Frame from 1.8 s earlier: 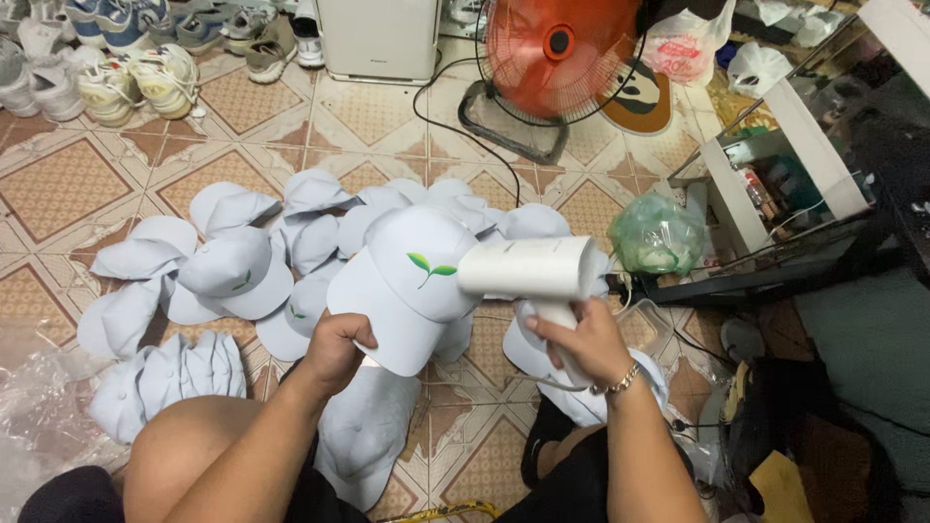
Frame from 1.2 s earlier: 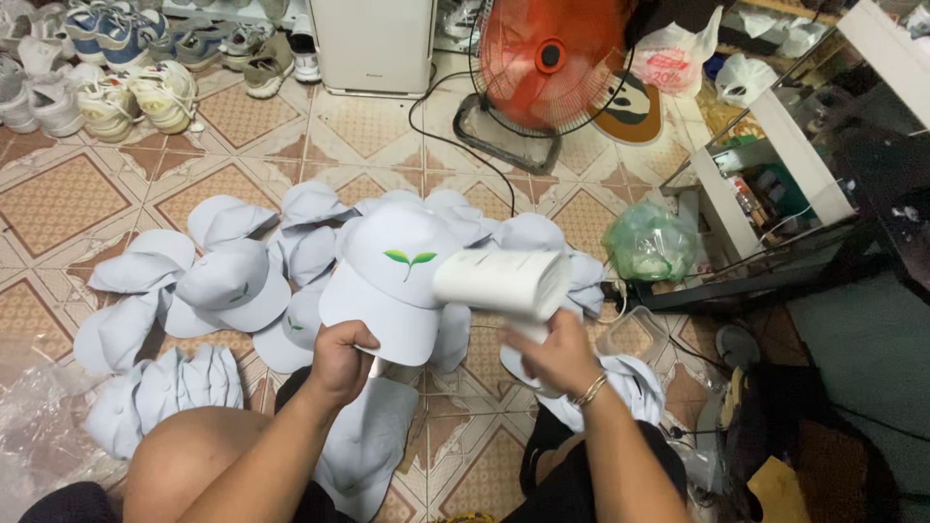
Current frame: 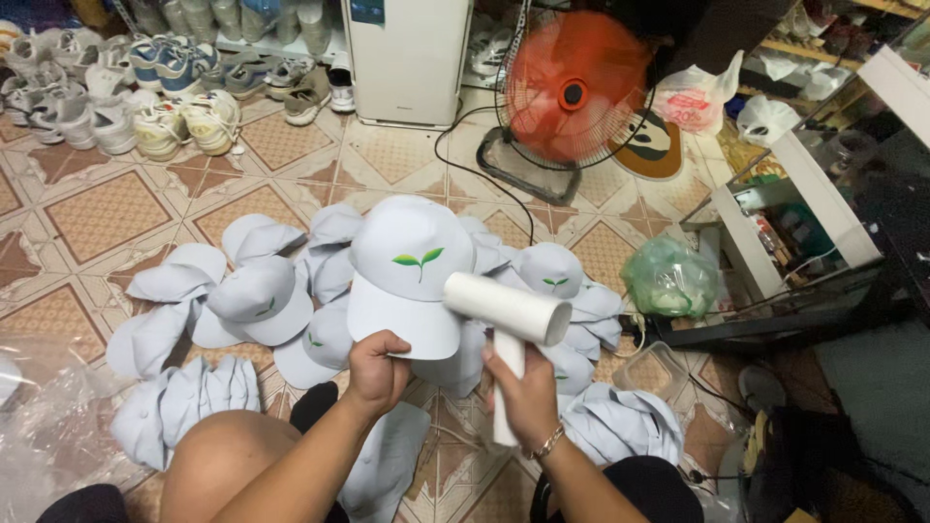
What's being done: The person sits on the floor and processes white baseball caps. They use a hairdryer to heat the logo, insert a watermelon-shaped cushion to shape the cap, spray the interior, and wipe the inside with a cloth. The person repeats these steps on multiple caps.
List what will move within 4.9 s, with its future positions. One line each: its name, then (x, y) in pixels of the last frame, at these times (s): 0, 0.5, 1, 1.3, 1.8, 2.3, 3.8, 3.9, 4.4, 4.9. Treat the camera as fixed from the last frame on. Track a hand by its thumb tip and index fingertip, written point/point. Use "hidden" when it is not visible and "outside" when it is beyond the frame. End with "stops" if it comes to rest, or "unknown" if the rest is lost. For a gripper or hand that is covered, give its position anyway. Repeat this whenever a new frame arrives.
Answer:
white baseball cap with green sprout logo: (408, 272) (411, 267) (464, 339) (485, 312) (446, 300) (394, 277) (400, 279) (400, 279) (396, 281) (405, 280)
white hairdryer: (507, 317) (580, 294) (617, 284) (642, 313) (584, 303) (566, 303) (530, 325) (524, 328) (511, 332) (548, 312)
watermelon-shaped cushion: hidden hidden (586, 306) (599, 325) (536, 318) (479, 264) hidden hidden hidden hidden
left hand: (398, 343)/(413, 319) (341, 324)/(377, 283) (353, 293)/(397, 293) (330, 296)/(430, 274) (437, 323)/(449, 308) (396, 289)/(417, 282) (409, 299)/(422, 292) (408, 299)/(424, 293) (423, 306)/(420, 288) (421, 310)/(422, 291)
right hand: (486, 354)/(489, 343) (554, 325)/(553, 317) (592, 315)/(568, 299) (584, 329)/(584, 307) (523, 310)/(531, 285) (525, 337)/(534, 334) (519, 369)/(527, 334) (515, 373)/(530, 335) (503, 372)/(518, 351) (521, 349)/(537, 336)

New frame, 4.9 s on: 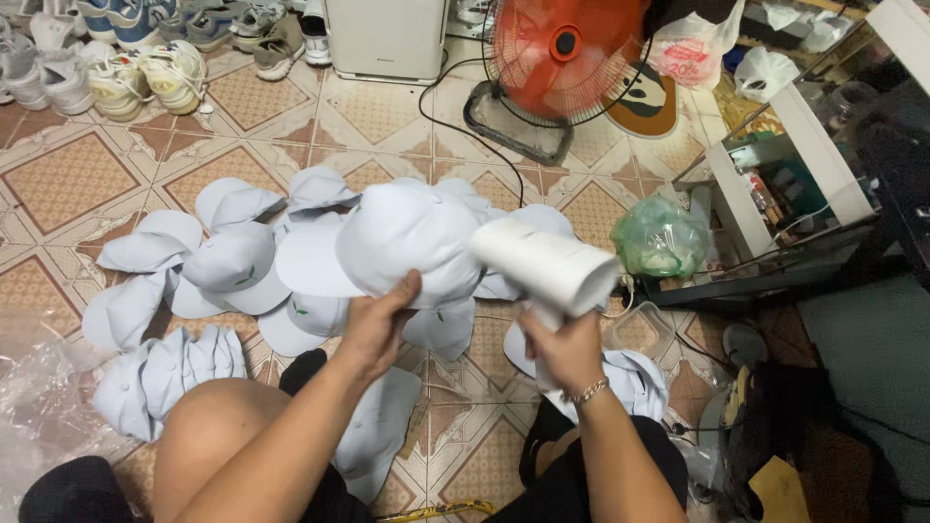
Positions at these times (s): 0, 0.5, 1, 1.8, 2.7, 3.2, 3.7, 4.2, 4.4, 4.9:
white baseball cap with green sprout logo: (392, 244) (461, 272) (443, 267) (442, 250) (414, 244) (414, 253) (422, 259) (426, 269) (436, 271) (437, 275)
white hairdryer: (543, 273) (574, 272) (553, 282) (581, 283) (584, 258) (532, 270) (533, 283) (533, 292) (572, 269) (569, 271)
watermelon-shaped cushion: hidden (475, 330) (432, 352) hidden hidden hidden hidden hidden hidden hidden
left hand: (411, 275)/(411, 255) (392, 252)/(436, 257) (363, 280)/(437, 270) (465, 352)/(429, 276) (421, 308)/(417, 276) (430, 319)/(427, 286) (434, 328)/(436, 305) (430, 336)/(435, 314) (431, 340)/(435, 318) (427, 341)/(430, 319)
right hand: (516, 312)/(532, 298) (523, 301)/(534, 288) (479, 320)/(511, 299) (528, 304)/(535, 292) (550, 277)/(550, 278) (505, 300)/(511, 303) (508, 312)/(515, 306) (528, 323)/(538, 316) (553, 300)/(561, 293) (552, 304)/(556, 298)

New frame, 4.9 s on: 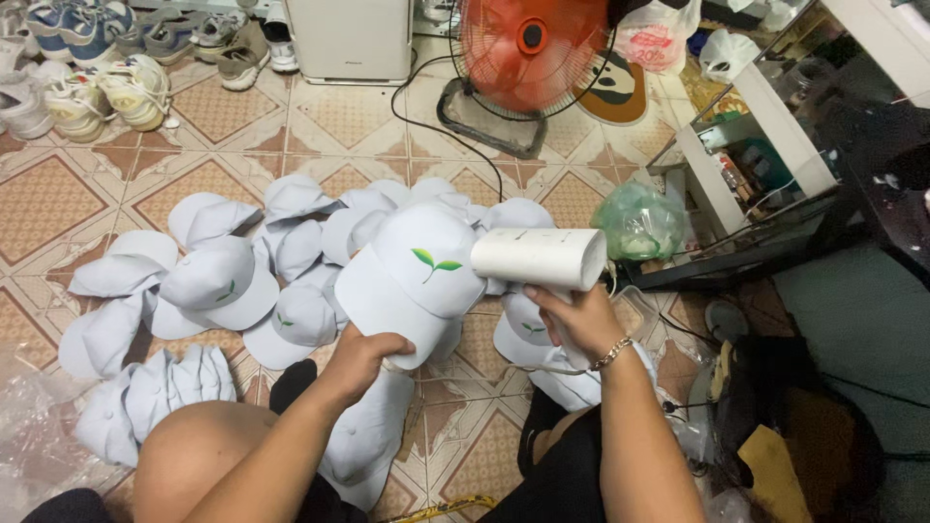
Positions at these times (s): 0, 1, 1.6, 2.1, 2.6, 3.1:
white hairdryer: (541, 264) (530, 284) (532, 258) (514, 267) (482, 276) (517, 260)
watermelon-shaped cushion: hidden hidden (389, 233) (381, 242) (369, 245) (377, 240)
left hand: (404, 345)/(407, 323) (389, 343)/(392, 328) (398, 351)/(405, 303) (401, 354)/(410, 296) (394, 355)/(397, 287) (393, 353)/(397, 295)
right hand: (526, 299)/(530, 292) (530, 316)/(532, 301) (517, 286)/(521, 282) (494, 298)/(501, 292) (477, 304)/(482, 295) (506, 283)/(511, 287)

